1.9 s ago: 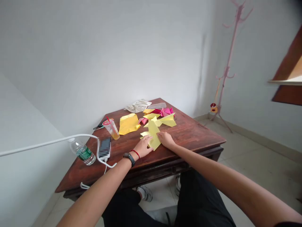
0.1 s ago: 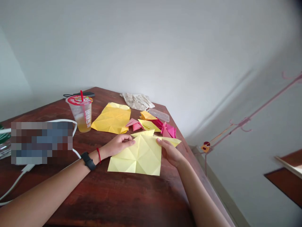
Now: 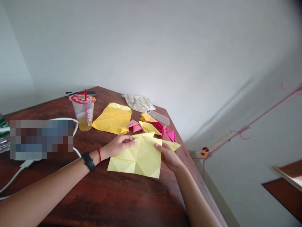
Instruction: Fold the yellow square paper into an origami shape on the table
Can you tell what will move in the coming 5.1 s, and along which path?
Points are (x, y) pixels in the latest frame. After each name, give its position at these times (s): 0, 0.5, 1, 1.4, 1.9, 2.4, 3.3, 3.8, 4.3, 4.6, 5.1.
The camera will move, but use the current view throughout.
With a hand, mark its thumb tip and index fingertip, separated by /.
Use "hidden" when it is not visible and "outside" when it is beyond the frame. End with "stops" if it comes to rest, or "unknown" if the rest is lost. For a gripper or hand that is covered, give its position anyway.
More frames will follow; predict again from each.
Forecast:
pale yellow origami paper: (139, 157) (138, 159) (138, 160) (141, 160) (134, 172) (134, 173) (134, 173) (135, 172) (135, 171) (136, 171) (138, 171)
left hand: (137, 143)/(133, 147) (137, 143)/(138, 146) (137, 148)/(138, 146) (135, 158)/(140, 140) (133, 165)/(136, 153) (134, 164)/(137, 155) (135, 170)/(137, 168) (134, 170)/(137, 170) (132, 170)/(136, 172) (133, 171)/(138, 170) (135, 173)/(139, 168)
right hand: (154, 144)/(150, 143) (150, 146)/(147, 146) (148, 147)/(145, 148) (146, 148)/(143, 146) (145, 168)/(136, 157) (143, 173)/(135, 163) (143, 178)/(135, 171) (143, 177)/(135, 170) (143, 178)/(134, 169) (144, 177)/(135, 164) (141, 166)/(133, 153)

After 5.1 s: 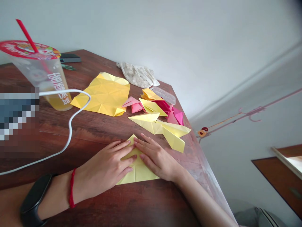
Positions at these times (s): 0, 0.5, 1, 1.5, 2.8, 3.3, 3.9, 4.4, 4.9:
pale yellow origami paper: (137, 164) (141, 164) (140, 162) (132, 164) (133, 162) (133, 163) (130, 165) (131, 165) (128, 163)
left hand: (133, 167)/(138, 159) (135, 177)/(139, 166) (131, 175)/(139, 166) (134, 148)/(135, 135) (131, 147)/(135, 136) (130, 147)/(135, 137) (131, 147)/(134, 137) (132, 147)/(134, 137) (132, 150)/(132, 134)
right hand: (141, 158)/(131, 142) (141, 146)/(131, 137) (140, 143)/(133, 136) (138, 143)/(133, 136) (155, 161)/(149, 156) (163, 170)/(155, 164) (132, 160)/(140, 149) (135, 162)/(142, 149) (134, 162)/(140, 147)

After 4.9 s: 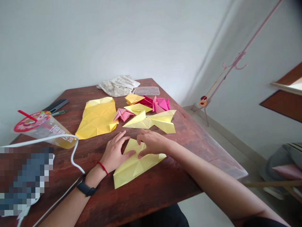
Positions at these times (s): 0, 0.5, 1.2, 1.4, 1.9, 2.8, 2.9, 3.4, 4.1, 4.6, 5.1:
pale yellow origami paper: (135, 163) (129, 153) (136, 140) (130, 131) (135, 143) (124, 142) (123, 143) (127, 151) (129, 150) (135, 150) (134, 153)
left hand: (134, 151)/(130, 139) (122, 134)/(118, 134) (126, 140)/(122, 134) (120, 134)/(116, 131) (130, 151)/(129, 136) (124, 155)/(124, 141) (128, 160)/(128, 145) (133, 170)/(131, 156) (129, 169)/(132, 168) stops
right hand: (139, 160)/(140, 146) (136, 137)/(137, 135) (141, 121)/(143, 117) (138, 125)/(139, 124) (134, 135)/(135, 133) (130, 163)/(123, 151) (130, 164)/(120, 152) (137, 180)/(122, 156) (143, 160)/(138, 163) (143, 154)/(146, 156) (142, 165)/(136, 159)

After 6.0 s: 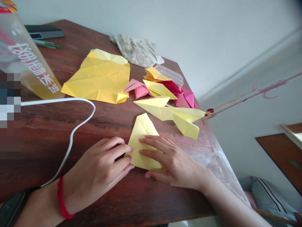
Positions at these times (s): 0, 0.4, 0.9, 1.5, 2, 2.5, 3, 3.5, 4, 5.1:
pale yellow origami paper: (143, 145) (145, 144) (145, 138) (146, 139) (146, 137) (147, 144) (150, 145) (149, 145) (144, 145) (146, 145)
left hand: (132, 160)/(133, 166) (133, 161)/(133, 166) (132, 157)/(129, 166) (127, 154)/(142, 150) (137, 171)/(146, 155) (139, 181)/(151, 176) (150, 167)/(156, 155) (150, 174)/(152, 154) (145, 188)/(144, 175) (145, 188)/(148, 181)
right hand: (146, 176)/(139, 154) (145, 185)/(140, 153) (162, 161)/(147, 157) (153, 143)/(155, 142) (155, 143)/(155, 140) (157, 140)/(156, 135) (159, 141)/(160, 140) (157, 165)/(148, 149) (159, 165)/(151, 153) (158, 167)/(149, 153)

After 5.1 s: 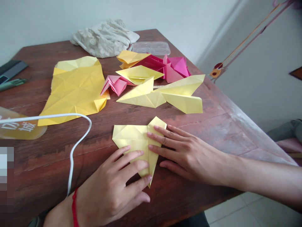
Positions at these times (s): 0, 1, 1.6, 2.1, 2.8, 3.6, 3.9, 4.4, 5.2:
left hand: (150, 194)/(154, 183) (140, 193)/(150, 189) (145, 197)/(150, 192) (144, 193)/(154, 193) (144, 195)/(155, 191) (145, 193)/(153, 191) unknown
right hand: (161, 163)/(146, 152) (162, 163)/(146, 151) (163, 163)/(146, 150) (163, 164)/(146, 150) (163, 162)/(148, 150) (167, 176)/(153, 169) (167, 174)/(152, 167) stops

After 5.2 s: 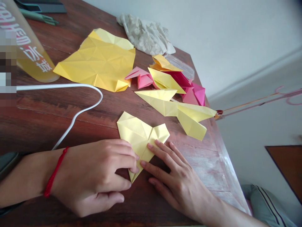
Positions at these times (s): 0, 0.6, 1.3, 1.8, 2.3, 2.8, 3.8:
left hand: (129, 192)/(132, 192) (127, 192)/(135, 185) (123, 184)/(140, 184) (135, 177)/(146, 168) (129, 187)/(148, 161) (126, 194)/(151, 159) (129, 200)/(145, 159)
right hand: (154, 178)/(141, 163) (154, 176)/(141, 163) (154, 178)/(141, 161) (154, 178)/(146, 153) (154, 178)/(146, 154) stops

